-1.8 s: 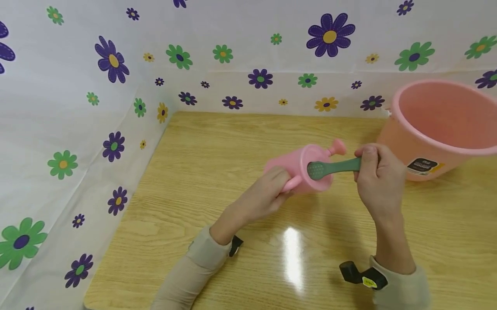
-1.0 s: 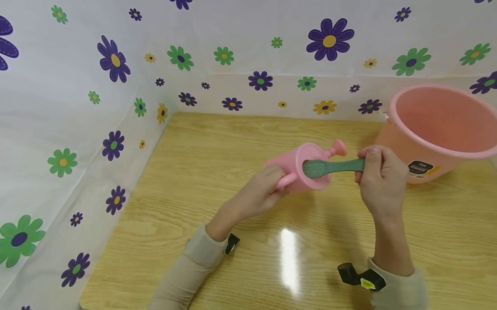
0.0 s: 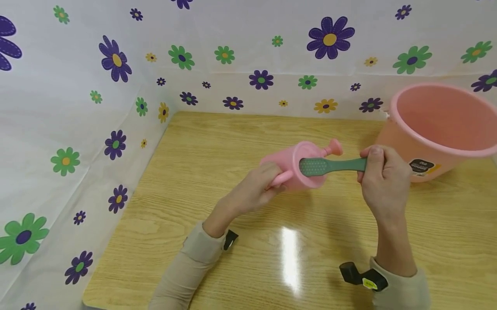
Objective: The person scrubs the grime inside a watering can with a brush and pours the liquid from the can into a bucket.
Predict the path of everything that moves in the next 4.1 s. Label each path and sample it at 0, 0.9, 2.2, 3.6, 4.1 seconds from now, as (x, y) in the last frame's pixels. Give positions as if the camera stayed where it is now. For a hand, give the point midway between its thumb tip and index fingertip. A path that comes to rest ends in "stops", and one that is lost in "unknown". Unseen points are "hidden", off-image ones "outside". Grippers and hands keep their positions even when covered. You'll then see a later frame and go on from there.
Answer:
pink watering can: (294, 166) (292, 164) (289, 163) (288, 167) (281, 153)
green scrub brush: (333, 165) (339, 165) (343, 166) (338, 175) (361, 162)
left hand: (274, 185) (272, 183) (270, 183) (263, 186) (254, 172)
right hand: (353, 150) (360, 152) (361, 153) (325, 180) (350, 169)

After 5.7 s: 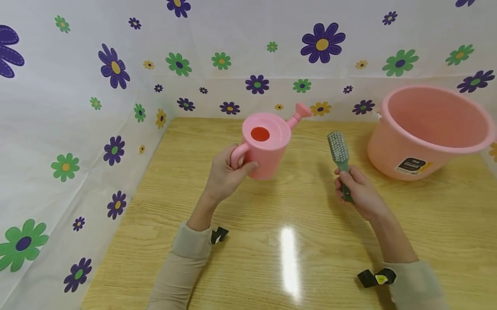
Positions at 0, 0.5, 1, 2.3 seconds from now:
green scrub brush: (342, 165) (344, 170) (341, 171) (331, 180)

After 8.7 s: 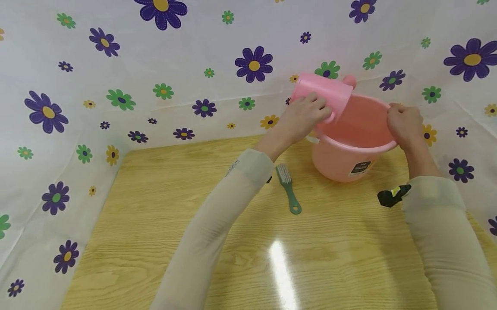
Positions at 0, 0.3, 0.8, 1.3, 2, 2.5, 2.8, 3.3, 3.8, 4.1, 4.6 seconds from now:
pink watering can: (322, 96) (323, 97) (326, 100) (327, 99) (324, 96) (324, 95) (328, 91) (334, 86) (336, 84) (339, 82) (341, 82)
left hand: (310, 118) (310, 120) (311, 123) (312, 125) (308, 118) (308, 117) (311, 114) (317, 111) (318, 108) stops

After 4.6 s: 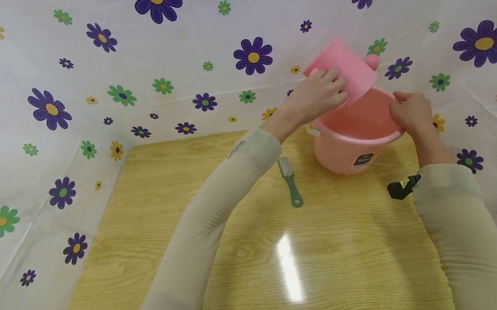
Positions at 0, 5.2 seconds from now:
pink watering can: (342, 72) (353, 91)
left hand: (321, 97) (325, 114)

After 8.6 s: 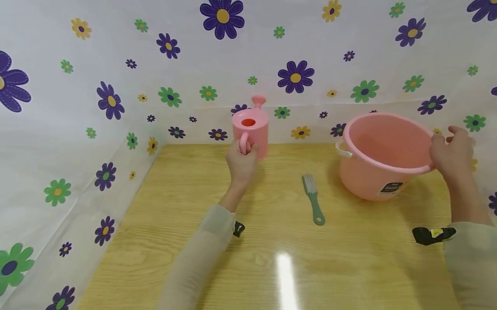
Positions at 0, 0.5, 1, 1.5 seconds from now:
pink watering can: (251, 133) (232, 152) (229, 159) (227, 162)
left hand: (245, 147) (227, 160) (224, 165) (222, 171)
right hand: (429, 131) (395, 144) (332, 166) (323, 170)

